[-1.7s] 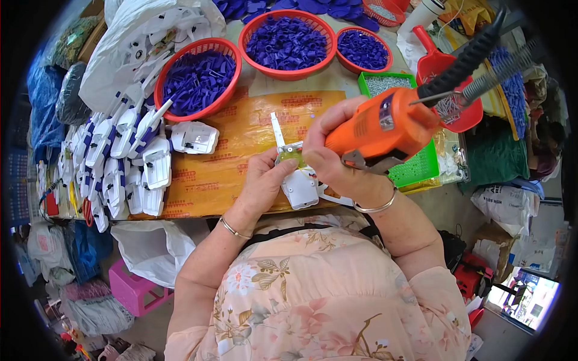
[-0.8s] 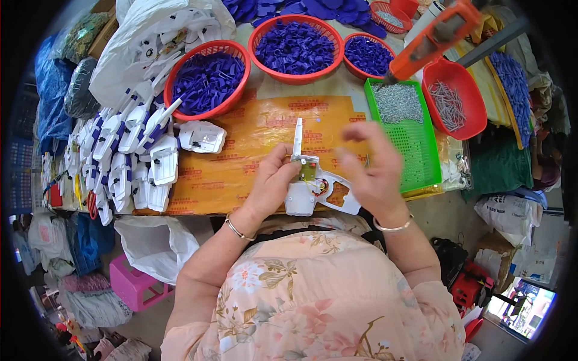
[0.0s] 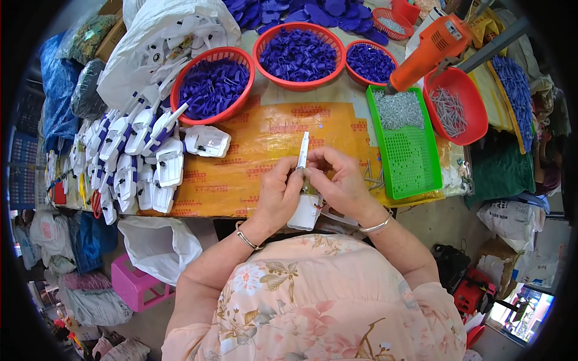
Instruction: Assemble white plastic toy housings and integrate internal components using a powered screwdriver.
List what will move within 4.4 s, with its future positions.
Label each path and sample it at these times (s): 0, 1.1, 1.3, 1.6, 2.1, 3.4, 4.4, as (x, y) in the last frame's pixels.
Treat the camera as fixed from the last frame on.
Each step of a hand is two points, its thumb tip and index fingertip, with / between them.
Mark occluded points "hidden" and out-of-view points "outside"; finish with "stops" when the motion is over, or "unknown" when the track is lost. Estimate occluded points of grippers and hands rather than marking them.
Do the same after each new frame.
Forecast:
white toy housing with circuit board: (307, 199) (276, 193) (280, 195) (296, 199) (298, 200) (289, 180) (287, 185)
white toy cover with speaker: (341, 217) (327, 195) (327, 195) (337, 197) (338, 197) (329, 199) (332, 206)
thin metal spring: hidden hidden hidden hidden (334, 168) (334, 151) (357, 154)
thin metal spring: hidden hidden hidden hidden (337, 177) (327, 169) (333, 166)
left hand: (300, 171)/(305, 166) (266, 167)/(274, 162) (273, 169)/(278, 169) (293, 174)/(298, 174) (295, 175)/(303, 175) (289, 170)/(281, 147) (289, 145)/(290, 129)
right hand: (308, 172)/(306, 161) (375, 177)/(373, 174) (366, 184)/(367, 184) (344, 174)/(343, 172) (341, 166)/(338, 161) (337, 161)/(334, 146) (360, 160)/(357, 153)

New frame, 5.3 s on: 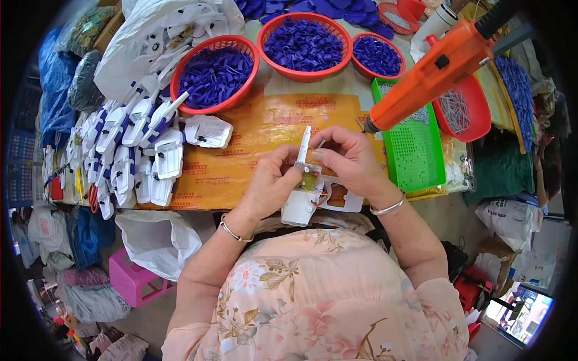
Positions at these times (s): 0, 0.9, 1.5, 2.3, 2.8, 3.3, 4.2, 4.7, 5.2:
orange powered screwdriver: (432, 76) (432, 76) (432, 76) (432, 76) (432, 76) (432, 76) (432, 76) (432, 76) (477, 110)
thin metal spring: (307, 165) (303, 156) (302, 157) (302, 155) (301, 156) (303, 156) (300, 155) (297, 155) (287, 150)
left hand: (303, 170)/(310, 159) (303, 161)/(312, 164) (304, 161)/(312, 163) (301, 160)/(309, 161) (300, 162)/(307, 163) (300, 162)/(308, 166) (298, 161)/(303, 167) (296, 164)/(301, 169) (285, 160)/(288, 170)
right hand: (316, 153)/(312, 149) (309, 157)/(306, 148) (308, 157)/(304, 148) (307, 156)/(304, 147) (305, 156)/(304, 150) (305, 156)/(304, 150) (305, 156)/(301, 140) (455, 69)/(460, 35) (458, 137)/(446, 90)

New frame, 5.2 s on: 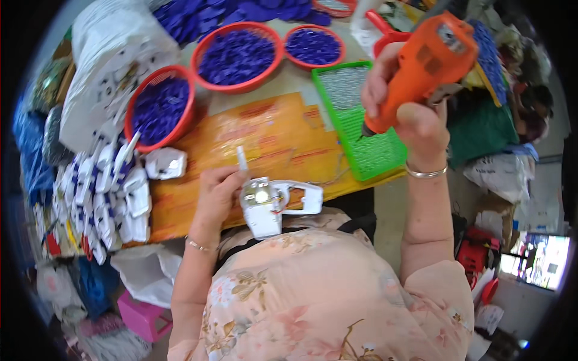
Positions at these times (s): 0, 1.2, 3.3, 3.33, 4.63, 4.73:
orange powered screwdriver: (421, 72) (428, 103) (312, 133) (313, 133) (325, 121) (324, 121)
white toy housing with circuit board: (260, 203) (259, 202) (270, 201) stops
thin metal spring: (243, 162) (241, 164) (250, 159) stops
left hand: (243, 173)/(249, 181) (241, 172)/(247, 175) (254, 167)/(260, 177) stops
right hand: (399, 109)/(379, 62) (399, 97)/(407, 97) (228, 193)/(250, 136) (227, 193)/(249, 136) (239, 201)/(255, 132) (246, 206)/(260, 129)

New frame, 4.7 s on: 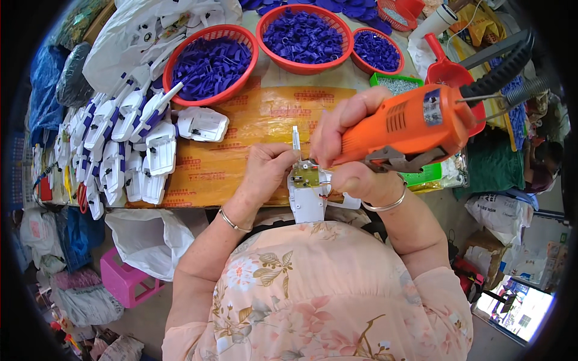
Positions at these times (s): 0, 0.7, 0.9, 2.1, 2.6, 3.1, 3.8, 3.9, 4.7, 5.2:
orange powered screwdriver: (402, 126) (388, 133) (370, 139) (427, 117) (439, 70) (451, 103) stops
white toy housing with circuit board: (307, 188) (306, 189) (305, 199) (308, 189) (313, 191) (277, 174) (269, 165) (271, 165) (282, 170) (285, 177)
white toy cover with speaker: (346, 201) (346, 201) (346, 201) (346, 201) (346, 193) (316, 184) (316, 178) stops
thin metal spring: (296, 143) (297, 143) (298, 143) (303, 146) (311, 151) (272, 128) (257, 121) (259, 122) (274, 124) (278, 128)
small purple plastic knob: hidden hidden hidden hidden hidden hidden hidden hidden (305, 125) (300, 146)
left hand: (298, 152)/(302, 162) (298, 153)/(302, 164) (300, 152)/(306, 158) (304, 181)/(310, 160) (306, 189)/(313, 167) (273, 161)/(279, 146) (261, 147)/(271, 140) (263, 148)/(273, 139) (281, 166)/(289, 141) (287, 165)/(297, 147)
right hand: (327, 188)/(349, 115) (305, 173)/(336, 120) (294, 172)/(305, 151) (378, 142)/(393, 100) (425, 129)/(452, 89) (317, 183)/(318, 172) (294, 92)/(295, 81) (308, 59)/(307, 54) (306, 124)/(296, 117) (304, 141)/(296, 137)

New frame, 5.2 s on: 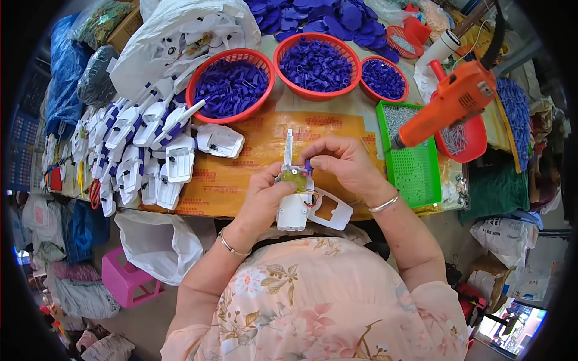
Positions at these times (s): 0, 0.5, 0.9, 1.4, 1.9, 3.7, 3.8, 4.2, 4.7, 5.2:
white toy housing with circuit board: (293, 195) (294, 198) (294, 202) (283, 182) (284, 179) (291, 182) (292, 182) (291, 178) (280, 176) (278, 174)
white toy cover with speaker: (329, 208) (329, 208) (329, 208) (321, 198) (327, 161) (319, 174) (320, 173) (314, 165) (300, 174) (302, 177)
thin metal spring: (289, 150) (292, 153) (291, 156) (270, 135) (260, 139) (265, 145) (267, 145) (264, 144) hidden hidden
small purple plastic knob: (308, 167) (306, 170) (305, 172) (289, 150) (282, 147) stops
left hand: (295, 184)/(305, 168) (297, 187)/(305, 172) (299, 192)/(307, 175) (279, 175)/(289, 152) (287, 177)/(283, 149) (295, 172)/(292, 157) (296, 173)/(294, 157) (299, 172)/(295, 155) (297, 173)/(295, 156) (296, 174)/(293, 150)
right hand: (312, 162)/(305, 158) (310, 167)/(303, 161) (310, 171)/(306, 166) (314, 196)/(307, 197) (313, 185)/(321, 153) (327, 183)/(326, 170) (329, 182)/(327, 169) (312, 189)/(313, 157) (292, 198)/(307, 156) (293, 206)/(311, 153)

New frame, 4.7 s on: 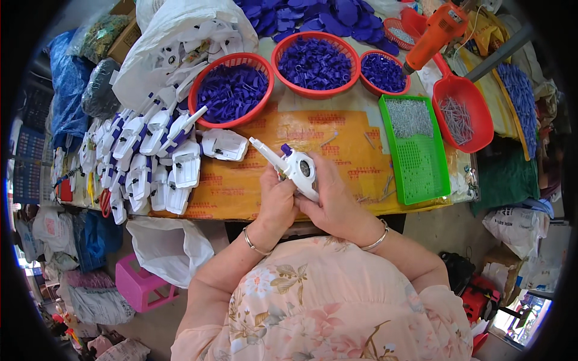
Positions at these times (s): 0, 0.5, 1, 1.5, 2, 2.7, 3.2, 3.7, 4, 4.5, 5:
white toy housing with circuit board: (285, 176) (283, 174) (291, 180) (299, 181) (320, 161) (319, 160) (313, 164) (306, 168) (305, 169) (304, 171) (305, 175)
white toy cover with speaker: (303, 173) (304, 176) (310, 180) (317, 177) (336, 158) (337, 159) (329, 160) (322, 162) (320, 164) stops
small purple plastic knob: (286, 150) (286, 150) (293, 158) (302, 156) (326, 134) (324, 134) (315, 134) (307, 138) (305, 140) stops
purple plastic side button: hidden hidden hidden hidden hidden hidden (300, 178) (288, 178) (291, 173) (285, 171) (280, 170)
left hand: (302, 172)/(299, 156) (300, 173)/(297, 149) (306, 192)/(299, 154) (307, 193)/(306, 156) (243, 89)/(249, 84) (230, 84)/(236, 74) (296, 177)/(298, 168) (284, 166)/(288, 159) (286, 166)/(293, 161) (288, 162)/(294, 157) (297, 162)/(302, 158)
right hand: (298, 198)/(310, 154) (299, 205)/(314, 152) (301, 206)/(315, 154) (308, 200)/(320, 156) (320, 180)/(341, 141) (324, 178)/(339, 142) (317, 184)/(333, 145) (311, 190)/(331, 146) stops

